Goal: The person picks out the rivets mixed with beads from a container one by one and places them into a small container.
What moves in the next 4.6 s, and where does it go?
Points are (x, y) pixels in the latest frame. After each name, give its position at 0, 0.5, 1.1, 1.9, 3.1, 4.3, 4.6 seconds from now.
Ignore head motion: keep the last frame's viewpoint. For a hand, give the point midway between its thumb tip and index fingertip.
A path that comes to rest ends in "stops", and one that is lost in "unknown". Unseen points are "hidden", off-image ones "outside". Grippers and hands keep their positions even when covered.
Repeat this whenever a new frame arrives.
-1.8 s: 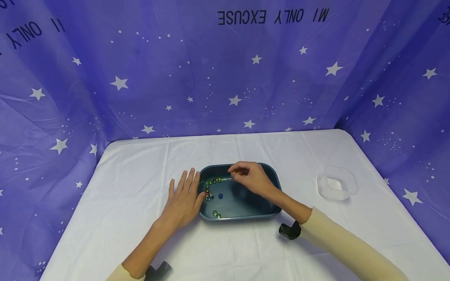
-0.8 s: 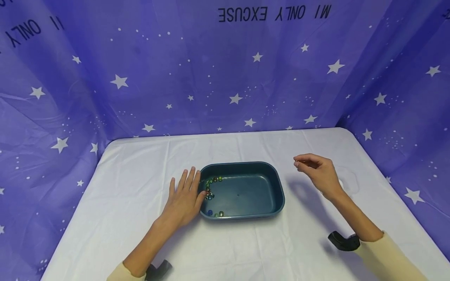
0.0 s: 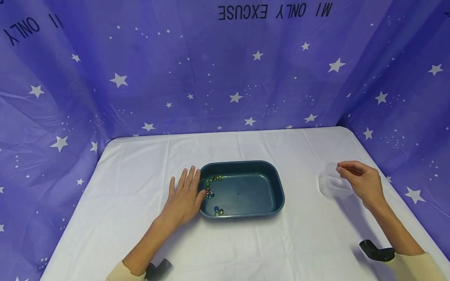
right hand: (337, 168) (338, 169) (320, 164) (244, 173) (209, 188) (207, 191) (207, 191)

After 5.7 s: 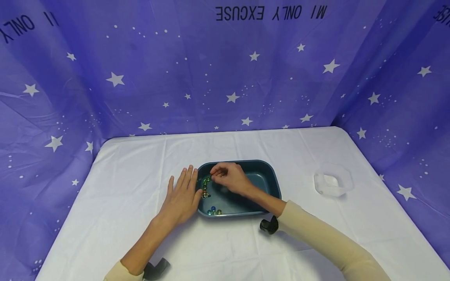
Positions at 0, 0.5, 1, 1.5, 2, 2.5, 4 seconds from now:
small metal rivet: (212, 176) (220, 168) (246, 158) (287, 157) (323, 161) (331, 168) hidden
right hand: (209, 177) (219, 169) (245, 159) (287, 158) (324, 163) (332, 168) (333, 168)

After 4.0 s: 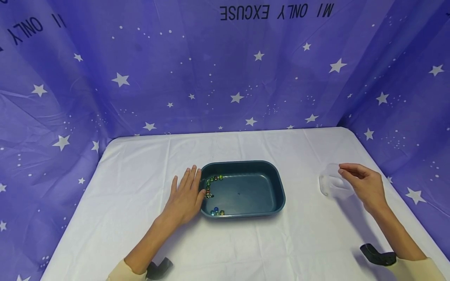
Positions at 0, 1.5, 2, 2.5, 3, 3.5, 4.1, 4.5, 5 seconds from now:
small metal rivet: hidden hidden hidden hidden hidden (208, 193) (213, 184) (218, 179) (236, 170)
right hand: (339, 170) (218, 185) (208, 192) (209, 196) (208, 197) (208, 196) (211, 186) (218, 180) (236, 171)

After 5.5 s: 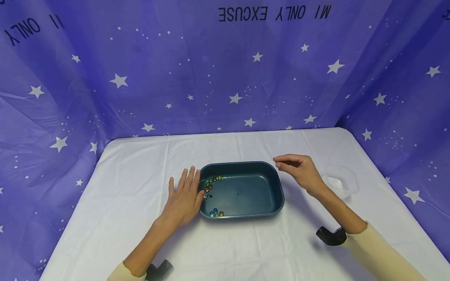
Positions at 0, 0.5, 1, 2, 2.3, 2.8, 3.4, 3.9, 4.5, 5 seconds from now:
small metal rivet: (275, 162) (318, 165) (337, 169) (337, 169) hidden hidden hidden hidden hidden hidden
right hand: (276, 163) (319, 165) (337, 170) (338, 170) (334, 168) (304, 166) (252, 174) (219, 189) (210, 193) (209, 195)

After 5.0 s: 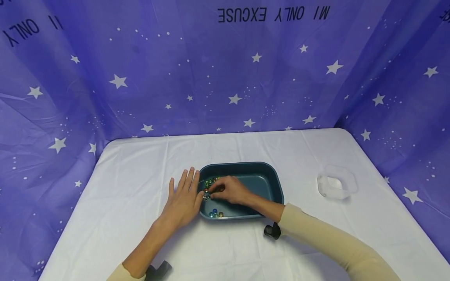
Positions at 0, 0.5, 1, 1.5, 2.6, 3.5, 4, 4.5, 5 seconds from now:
small metal rivet: hidden hidden (210, 195) (215, 185) (267, 164) (334, 167) hidden hidden hidden
right hand: (208, 196) (208, 197) (209, 196) (213, 186) (268, 166) (335, 168) (337, 169) (311, 165) (258, 171)

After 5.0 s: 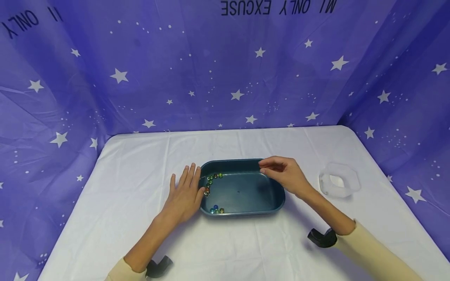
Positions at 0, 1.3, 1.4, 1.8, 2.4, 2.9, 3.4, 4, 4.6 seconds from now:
small metal rivet: hidden hidden hidden hidden hidden (207, 193) (209, 191) (215, 177) (224, 173)
right hand: (260, 168) (205, 194) (205, 193) (203, 194) (203, 194) (205, 194) (208, 193) (214, 179) (223, 173)

